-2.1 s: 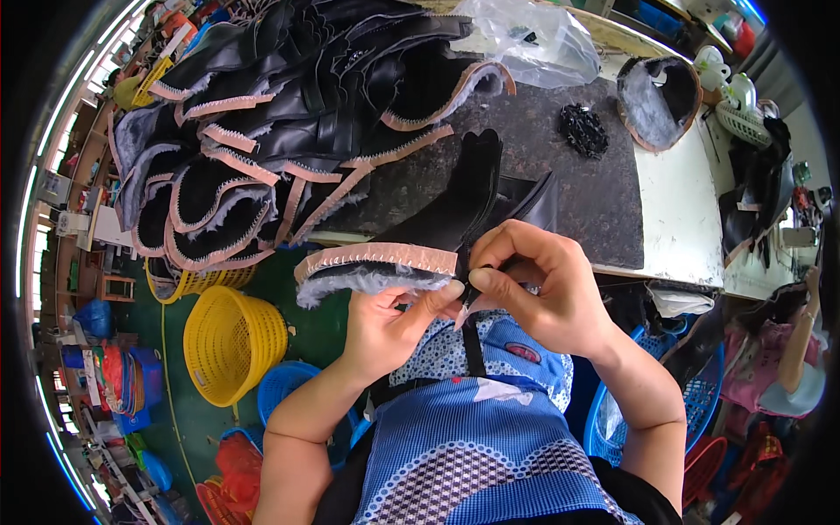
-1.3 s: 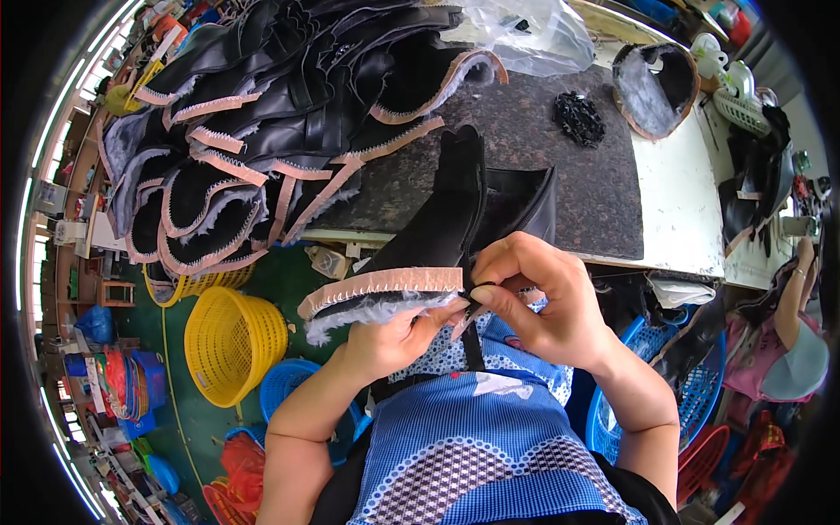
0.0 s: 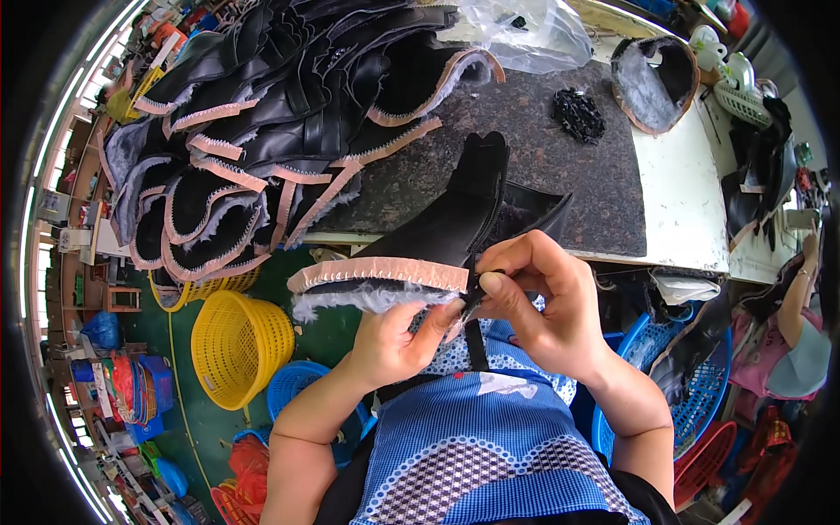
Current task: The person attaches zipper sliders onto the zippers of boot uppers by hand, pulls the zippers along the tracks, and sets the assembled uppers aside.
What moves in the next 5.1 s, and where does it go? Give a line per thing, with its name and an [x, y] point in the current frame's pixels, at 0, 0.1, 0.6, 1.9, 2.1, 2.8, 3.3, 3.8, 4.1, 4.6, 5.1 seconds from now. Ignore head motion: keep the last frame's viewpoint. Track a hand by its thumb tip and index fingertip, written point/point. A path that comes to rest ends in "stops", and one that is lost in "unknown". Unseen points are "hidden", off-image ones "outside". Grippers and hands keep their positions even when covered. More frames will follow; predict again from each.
black fur-lined boot upper: [433, 236] [433, 237] [442, 257] [614, 204] [683, 135] [672, 95] stops
black fur-lined boot upper: [423, 76] [423, 76] [423, 76] [423, 76] [423, 76] [428, 45] [425, 173] [425, 173] [421, 170] [410, 143] [403, 167]
small black zipper slider: [475, 285] [475, 285] [507, 280] hidden hidden hidden hidden hidden hidden hidden hidden
small black zipper slider: hidden hidden hidden hidden hidden hidden [581, 116] [551, 263] [567, 245] [458, 217] [461, 214]
left hand: [455, 309]/[456, 296] [454, 311]/[455, 298] [481, 338]/[487, 316] [635, 341]/[651, 300] [572, 319]/[590, 295] [421, 56]/[421, 38] [415, 258]/[410, 215] [537, 254]/[544, 287] [487, 243]/[477, 225] [437, 192]/[421, 200] [419, 215]/[458, 264]
right hand: [491, 284]/[501, 276] [490, 285]/[500, 276] [528, 283]/[533, 275] [702, 185]/[708, 146] [739, 101]/[724, 69] [612, 130]/[605, 118] [586, 126]/[588, 123] [550, 275]/[553, 258] [585, 232]/[574, 236] [477, 231]/[479, 217] [481, 194]/[471, 198]

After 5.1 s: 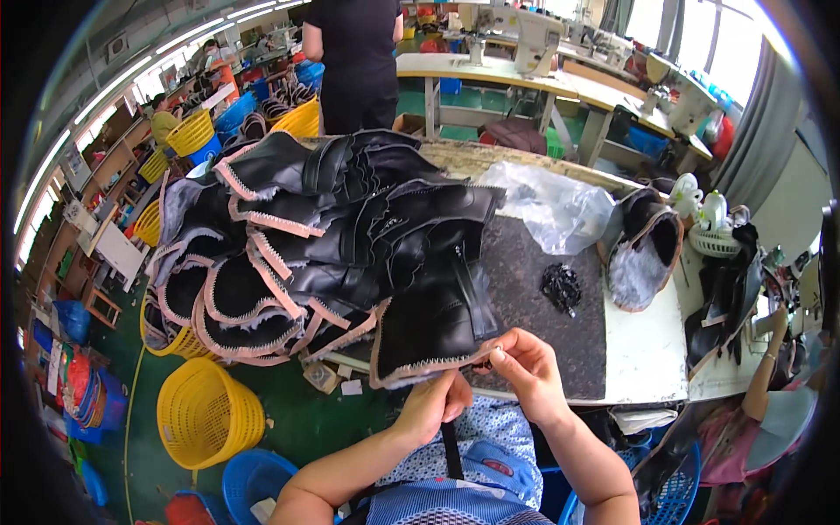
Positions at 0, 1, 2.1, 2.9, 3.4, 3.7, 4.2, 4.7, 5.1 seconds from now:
black fur-lined boot upper: [430, 315] [447, 306] [457, 295] [522, 311] [510, 316] [506, 311] [499, 313] [495, 338] [478, 319]
small black zipper slider: [484, 364] [505, 369] [518, 344] hidden hidden hidden hidden hidden [530, 359]
left hand: [452, 359]/[471, 392] [499, 358]/[508, 350] [512, 360]/[516, 359] [521, 338]/[518, 336] [546, 336]/[545, 329] [563, 343]/[564, 330] [566, 345]/[570, 346] [524, 387]/[529, 384] [519, 369]/[526, 363]
right hand: [498, 354]/[491, 355] [514, 376]/[515, 367] [528, 351]/[530, 343] [617, 331]/[622, 321] [572, 403]/[582, 393] [590, 387]/[600, 388] [567, 393]/[565, 392] [558, 368]/[555, 360] [541, 358]/[537, 351]

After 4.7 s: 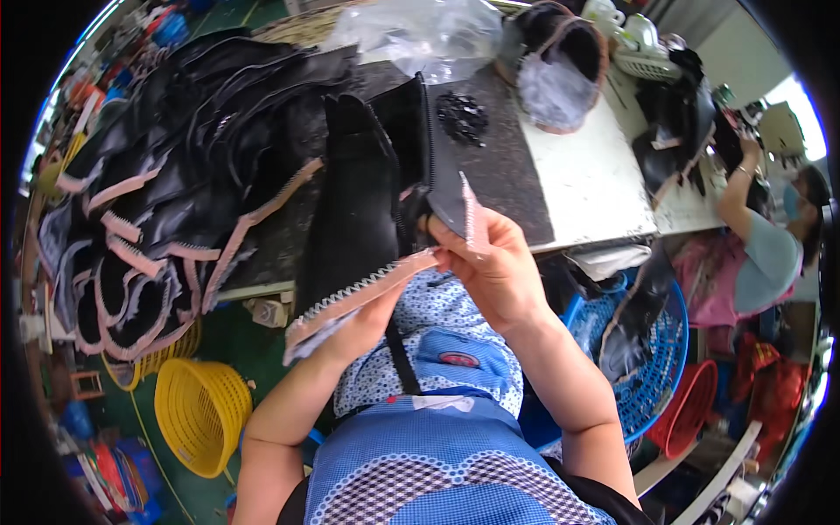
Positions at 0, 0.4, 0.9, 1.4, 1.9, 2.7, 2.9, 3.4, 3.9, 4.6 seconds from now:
black fur-lined boot upper: [374, 210] [338, 195] [335, 192] [338, 184] [332, 182] [330, 218] [328, 224] [332, 224] [330, 245] [332, 263]
small black zipper slider: hidden [390, 228] [379, 226] [385, 224] [369, 204] hidden hidden hidden hidden hidden
left hand: [405, 273]/[414, 265] [373, 252]/[388, 235] [373, 247]/[374, 228] [374, 236]/[381, 213] [369, 225]/[371, 215] [350, 277]/[355, 267] [354, 283]/[359, 273] [350, 283]/[355, 271] [350, 308]/[347, 291] [353, 325]/[365, 300]
right hand: [445, 228]/[438, 217] [407, 220]/[396, 212] [398, 229]/[390, 225] [399, 226]/[390, 224] [406, 216]/[404, 197] [367, 256]/[379, 242] [370, 255]/[381, 243] [376, 246]/[387, 236] [367, 282]/[378, 275] [375, 287]/[386, 284]

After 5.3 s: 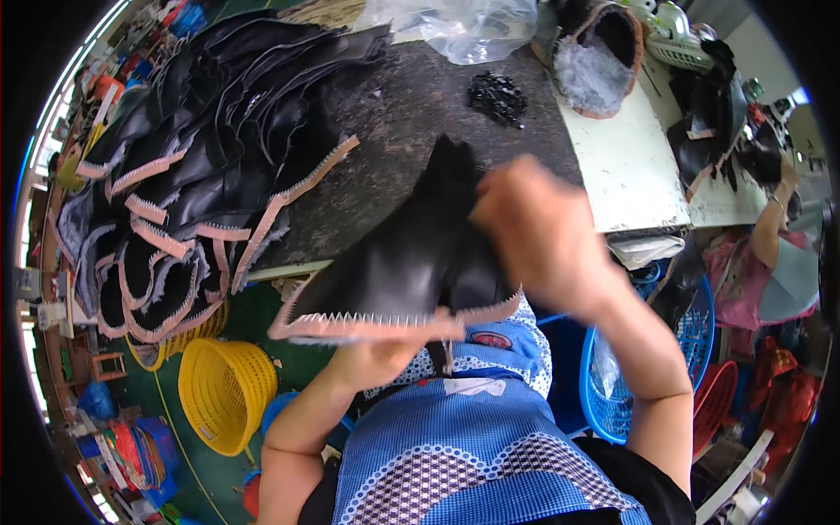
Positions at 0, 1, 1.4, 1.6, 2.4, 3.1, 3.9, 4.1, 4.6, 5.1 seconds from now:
black fur-lined boot upper: [413, 256] [436, 232] [642, 133] [631, 79] [631, 87] stops
black fur-lined boot upper: hidden hidden hidden hidden [335, 148] [510, 55] [373, 135] [323, 169] [282, 226] [318, 214]
small black zipper slider: hidden hidden hidden hidden hidden [580, 136] [552, 227] [486, 244] [368, 276] [417, 288]
left hand: [438, 338]/[444, 299] [524, 283]/[525, 238] [596, 304]/[608, 287] [484, 271]/[494, 247] [344, 8]/[341, 6] [567, 137]/[564, 145] [408, 261]/[388, 249] [361, 256]/[354, 257] [406, 354]/[397, 360] [387, 252]/[411, 239]
right hand: [507, 198]/[519, 192] [627, 237]/[571, 244] [688, 73]/[682, 74] [645, 16]/[652, 22] [552, 124]/[548, 113] [597, 151]/[596, 130] [560, 221]/[552, 220] [493, 245]/[487, 239] [375, 282]/[374, 275] [426, 295]/[423, 284]

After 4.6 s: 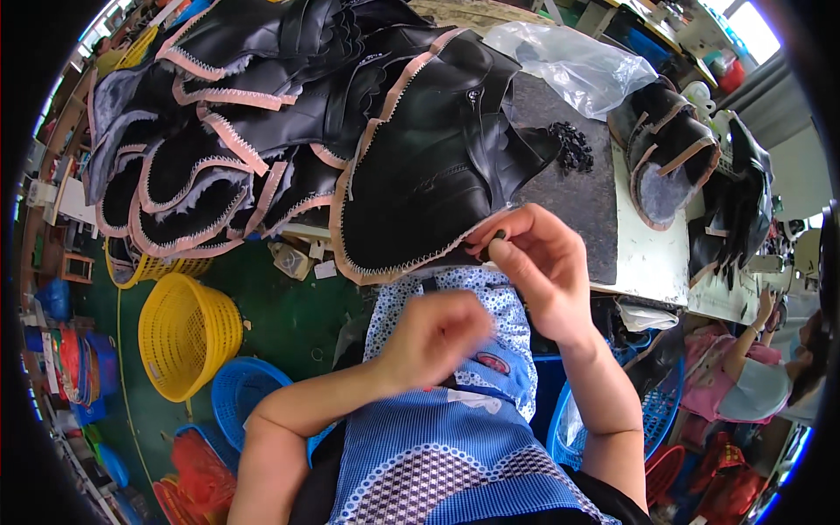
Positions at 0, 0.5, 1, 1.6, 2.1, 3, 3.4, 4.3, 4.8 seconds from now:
black fur-lined boot upper: [423, 164] [446, 171] [473, 172] [480, 185] [481, 170] [576, 182] [541, 182] [528, 194] [543, 215]
small black zipper slider: [493, 241] [523, 268] [548, 262] [542, 268] [554, 251] hidden hidden hidden hidden
left hand: [494, 327]/[477, 332] [490, 231]/[509, 228] [540, 239]/[538, 247] [540, 260]/[543, 252] [551, 258]/[560, 249] [590, 161]/[582, 160] [553, 175]/[549, 179] [558, 172]/[552, 168] [578, 189]/[569, 179]
right hand: [500, 248]/[499, 243] [528, 277]/[530, 266] [557, 270]/[563, 259] [554, 272]/[562, 266] [562, 254]/[567, 245] [690, 195]/[688, 184] [531, 274]/[547, 239] [592, 269]/[610, 242] [554, 287]/[572, 276]

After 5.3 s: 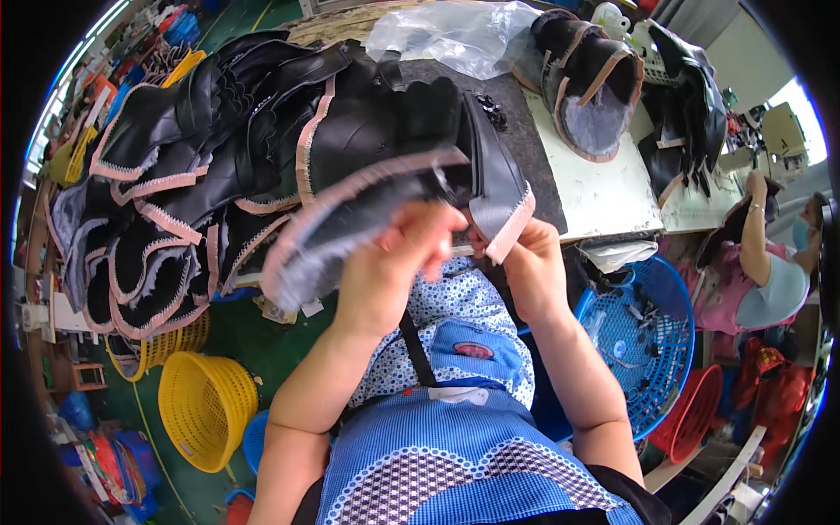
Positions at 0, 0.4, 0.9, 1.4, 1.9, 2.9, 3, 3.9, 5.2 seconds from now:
black fur-lined boot upper: [413, 177] [436, 183] [444, 189] [443, 186] [450, 174] [423, 197] [427, 193] [412, 205] [380, 178]
small black zipper slider: hidden [482, 214] [494, 220] [498, 214] hidden hidden hidden hidden [426, 191]
left hand: [444, 215]/[460, 212] [465, 231]/[465, 197] [480, 229]/[480, 215] [480, 229]/[483, 204] [484, 216]/[480, 198] [464, 248]/[466, 234] [466, 249]/[467, 236] [443, 253]/[443, 240] [413, 213]/[417, 226]
right hand: [485, 229]/[473, 222] [502, 209]/[492, 194] [506, 205]/[496, 189] [512, 219]/[503, 204] [514, 226]/[522, 201] [488, 236]/[491, 227] [491, 230]/[495, 218] [467, 231]/[474, 219] [434, 178]/[442, 175]

